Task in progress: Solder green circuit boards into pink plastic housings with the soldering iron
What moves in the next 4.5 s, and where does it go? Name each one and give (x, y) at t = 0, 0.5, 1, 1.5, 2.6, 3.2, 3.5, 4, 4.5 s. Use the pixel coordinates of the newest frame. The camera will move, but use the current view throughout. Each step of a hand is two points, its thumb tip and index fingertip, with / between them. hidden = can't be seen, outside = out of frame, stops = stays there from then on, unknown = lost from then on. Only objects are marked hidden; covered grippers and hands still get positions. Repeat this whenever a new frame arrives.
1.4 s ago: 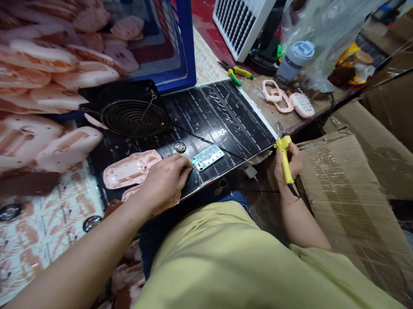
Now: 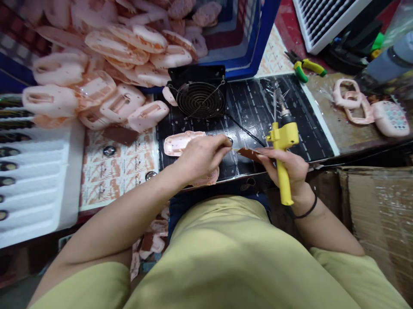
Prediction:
yellow soldering iron: (283, 144) (299, 134) (236, 148) (219, 136) (201, 142) (207, 128) (201, 134) (183, 124) (245, 154)
green circuit board with brown back: (250, 154) (253, 150) (214, 160) (166, 186) stops
pink plastic housing half: (183, 143) (183, 143) (183, 143) (183, 143) (189, 138) (182, 142) (189, 144) (184, 147) (191, 148)
short white wire: hidden (213, 128) (148, 130) (137, 136) (160, 137) (171, 144) hidden hidden hidden
left hand: (227, 150)/(228, 150) (209, 141)/(206, 128) (169, 137)/(183, 139) (139, 143)/(143, 145) (153, 140)/(156, 142) (165, 145)/(168, 145) (179, 151)/(182, 152) (169, 142)/(177, 142) (182, 143)/(186, 145)
right hand: (258, 159)/(260, 154) (263, 150)/(278, 144) (210, 169)/(213, 168) (206, 160)/(200, 158) (203, 155)/(202, 158) (206, 147)/(198, 145) (204, 146)/(198, 146) (192, 139)/(183, 140) (246, 166)/(247, 140)

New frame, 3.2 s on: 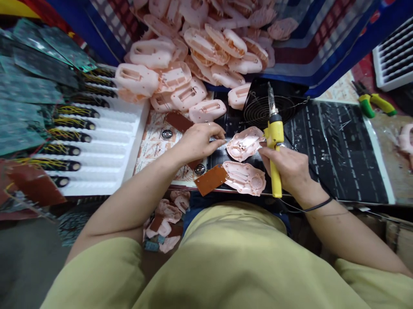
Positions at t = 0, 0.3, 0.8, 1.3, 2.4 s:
yellow soldering iron: (275, 137) (261, 141) (248, 127) (320, 177) (278, 174)
pink plastic housing half: (245, 144) (245, 147) (237, 149) (239, 153) (239, 153)
left hand: (222, 141)/(223, 142) (232, 150)/(233, 152) (225, 139)/(230, 141) (235, 143)/(236, 146) (235, 142)/(235, 145)
right hand: (265, 155)/(258, 151) (261, 153)/(252, 151) (252, 143)/(242, 142) (311, 188)/(337, 166) (271, 183)/(279, 183)

